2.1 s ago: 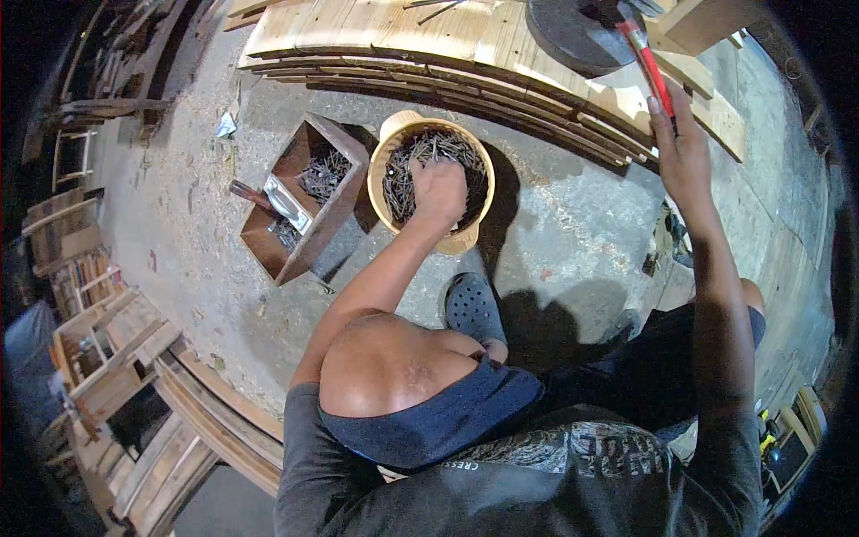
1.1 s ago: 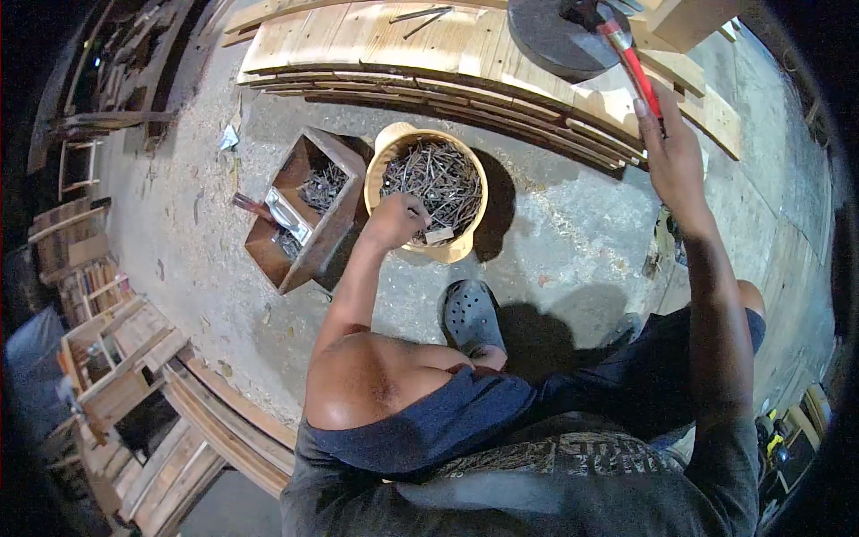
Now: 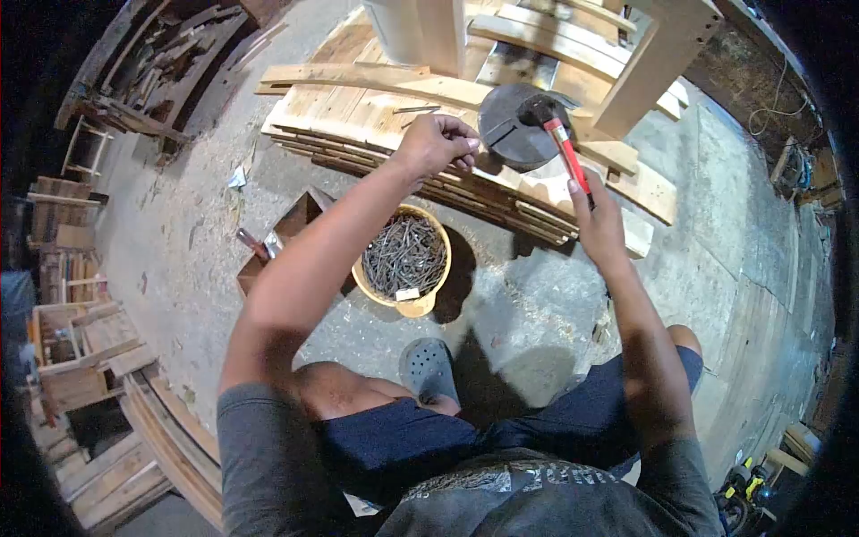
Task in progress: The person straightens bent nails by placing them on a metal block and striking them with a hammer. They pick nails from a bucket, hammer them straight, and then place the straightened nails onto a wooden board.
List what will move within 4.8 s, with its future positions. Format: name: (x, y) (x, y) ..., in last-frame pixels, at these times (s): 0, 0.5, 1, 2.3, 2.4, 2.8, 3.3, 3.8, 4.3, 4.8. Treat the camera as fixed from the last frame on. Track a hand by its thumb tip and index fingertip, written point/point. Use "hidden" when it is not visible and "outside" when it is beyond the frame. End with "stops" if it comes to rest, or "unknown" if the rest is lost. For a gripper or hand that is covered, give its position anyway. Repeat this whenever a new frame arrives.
red-handled claw hammer: (566, 150) (565, 154) (568, 146) (536, 145) (546, 146) (549, 152) (559, 154) stops
long steel nail: (498, 138) (509, 134) (510, 133) (500, 133) (503, 130) (503, 131) (422, 113) stops
left hand: (477, 144)/(475, 143) (498, 146)/(481, 139) (496, 146)/(478, 138) (492, 144)/(481, 139) (491, 143)/(480, 138) (485, 143)/(475, 137) (409, 128)/(402, 117) (407, 247)/(412, 240) (415, 248)/(421, 245) (394, 234)/(389, 229)
right hand: (574, 185)/(579, 169) (576, 192)/(579, 156) (572, 190)/(572, 146) (562, 192)/(559, 150) (560, 193)/(554, 151) (563, 194)/(562, 155) (569, 187)/(569, 152) stops

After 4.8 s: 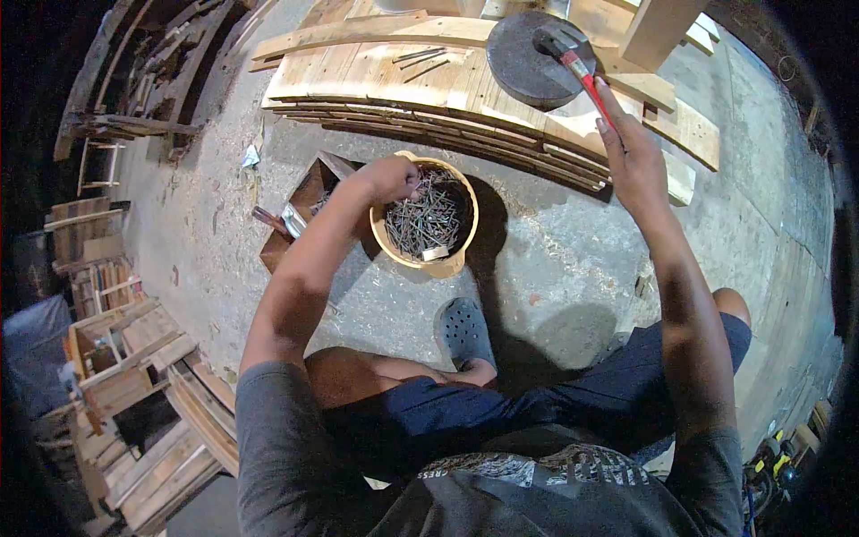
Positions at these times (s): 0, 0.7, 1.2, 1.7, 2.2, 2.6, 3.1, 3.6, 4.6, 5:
red-handled claw hammer: (589, 85) (590, 85) (606, 91) (588, 76) (559, 68) (567, 63) (583, 49) (611, 43) (581, 64) (569, 80)
left hand: (412, 191)/(406, 186) (482, 77)/(482, 75) (485, 60)/(485, 74) (497, 65)/(492, 88) (498, 68)/(488, 90) (499, 68)/(490, 89) (501, 65)/(494, 87) (502, 64)/(496, 90) (510, 76)/(497, 92) (512, 77)/(497, 90)
right hand: (604, 123)/(599, 82) (607, 127)/(603, 86) (620, 135)/(627, 111) (611, 129)/(612, 92) (593, 122)/(579, 73) (595, 118)/(583, 72) (601, 114)/(590, 57) (610, 111)/(608, 56) (603, 115)/(595, 65) (605, 136)/(593, 84)

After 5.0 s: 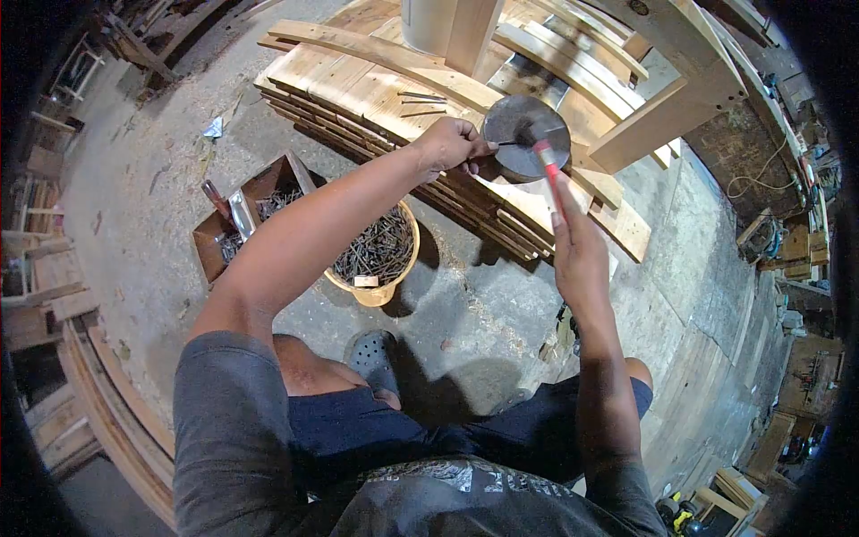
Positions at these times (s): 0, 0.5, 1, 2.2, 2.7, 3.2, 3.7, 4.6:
red-handled claw hammer: (550, 166) (557, 168) (573, 164) (562, 176) stops
long steel nail: (506, 144) (511, 143) (515, 142) (421, 109) stops
left hand: (500, 147)/(482, 153) (498, 147)/(483, 153) (498, 150)/(483, 151) (387, 117)/(371, 109) (355, 237)/(356, 230) (367, 250)/(372, 245) (359, 239)/(356, 237) (342, 221)/(341, 215)
right hand: (563, 217)/(568, 175) (563, 219)/(568, 179) (573, 219)/(583, 179) (558, 210)/(571, 180) (549, 206)/(560, 194) stops

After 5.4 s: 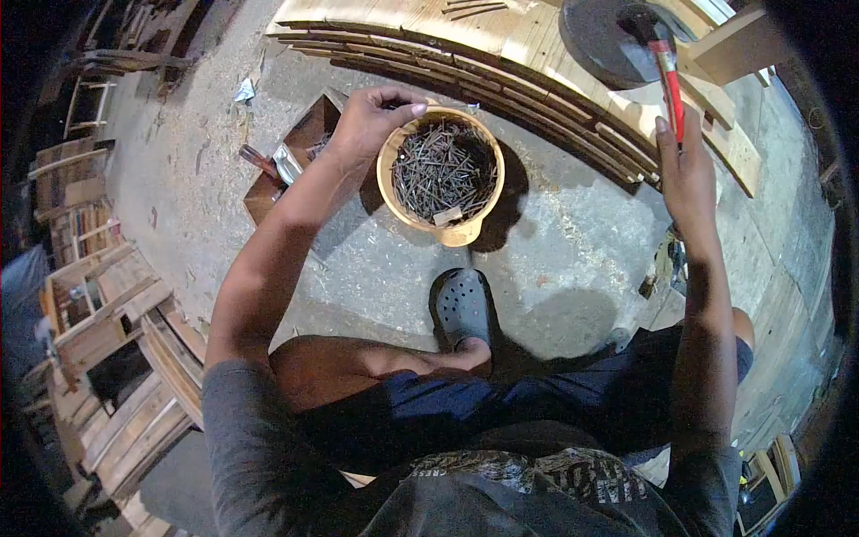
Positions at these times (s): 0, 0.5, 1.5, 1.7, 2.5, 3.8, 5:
red-handled claw hammer: (670, 82) (689, 86) (701, 77) (688, 82) (694, 82) (700, 75) (681, 79)
long steel nail: (451, 106) (598, 37) (558, 18) (556, 19) (607, 39) (606, 37) hidden
left hand: (426, 112)/(424, 108) (571, 37)/(561, 38) (585, 38)/(572, 44) (577, 38)/(571, 47) (594, 58)/(584, 71) (594, 59)/(586, 70) (457, 176)/(453, 169)
right hand: (663, 121)/(673, 107) (681, 131)/(690, 114) (709, 147)/(719, 90) (701, 151)/(708, 97) (701, 149)/(711, 91) (695, 143)/(709, 88) (681, 122)/(694, 81)

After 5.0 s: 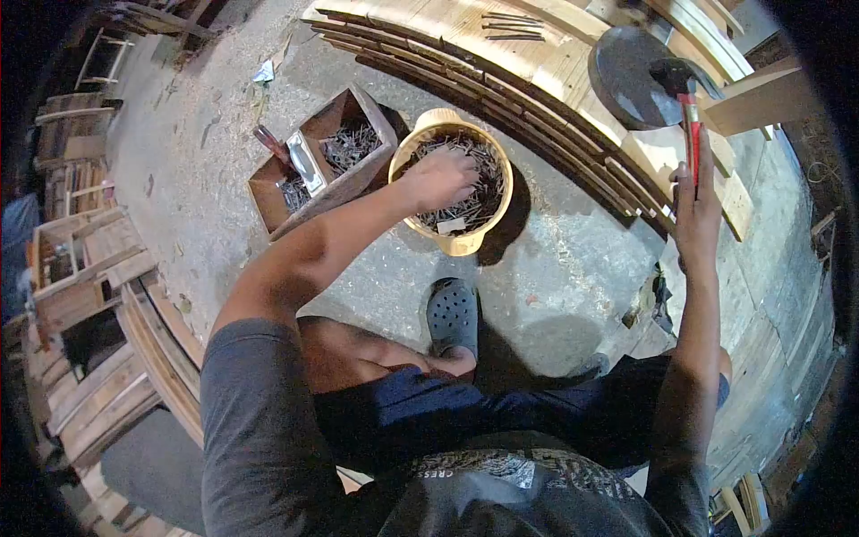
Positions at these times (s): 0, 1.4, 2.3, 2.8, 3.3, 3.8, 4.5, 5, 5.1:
red-handled claw hammer: (691, 128) (712, 139) (724, 147) (726, 147) (721, 146) (725, 147) (711, 145) (698, 138) (694, 137)
long steel nail: hidden hidden hidden hidden (502, 68) (534, 41) hidden hidden hidden
left hand: (468, 189)/(465, 182) (478, 195)/(474, 193) (464, 185)/(472, 174) (445, 159)/(454, 150) (483, 91)/(478, 94) (522, 48)/(521, 53) (472, 120)/(472, 114) (475, 212)/(471, 198) (477, 215)/(472, 201)
right hand: (685, 166)/(702, 131) (685, 168)/(700, 131) (685, 170)/(703, 133) (686, 169)/(705, 132) (685, 171)/(694, 179) (689, 182)/(697, 181) (684, 172)/(687, 170) stops

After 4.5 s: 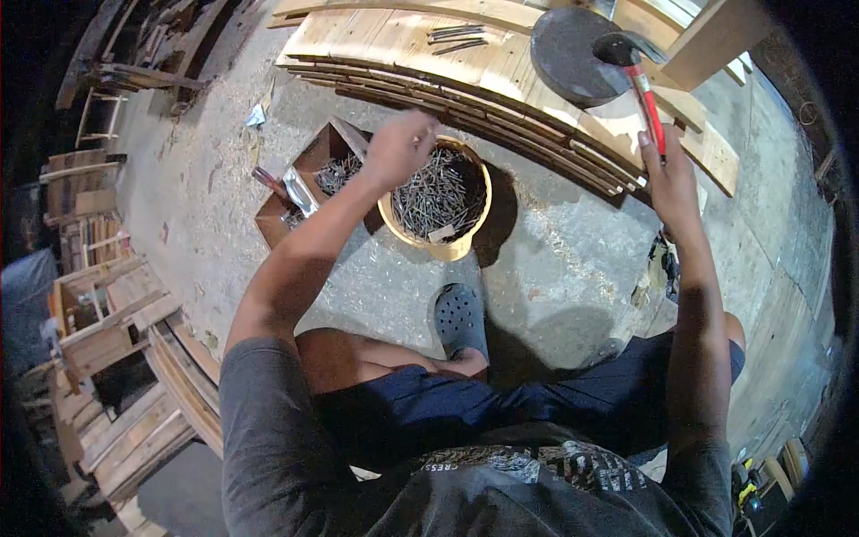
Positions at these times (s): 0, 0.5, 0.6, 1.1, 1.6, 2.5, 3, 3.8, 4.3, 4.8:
red-handled claw hammer: (646, 98) (624, 94) (619, 95) (623, 96) (628, 111) (487, 266) stops
yellow plastic basket of nails: (435, 193) (435, 193) (435, 193) (435, 193) (435, 193) (433, 191) (458, 228) (459, 224) (444, 211) (435, 199)
left hand: (435, 133)/(434, 127) (460, 217)/(455, 205) (463, 220)/(456, 207) (448, 211)/(444, 201) (437, 213)/(423, 211) (398, 209)/(399, 205) (394, 227)/(408, 235) (418, 253)/(420, 234) (408, 247)/(407, 229) (395, 237)/(393, 220)
right hand: (643, 136)/(650, 134) (641, 132)/(648, 138) (641, 131)/(649, 137) (643, 131)/(649, 133) (637, 146)/(647, 144) (466, 232)/(478, 227) (505, 216)/(516, 207) (498, 258)/(496, 241) (488, 243)/(489, 221) (480, 230)/(483, 204)

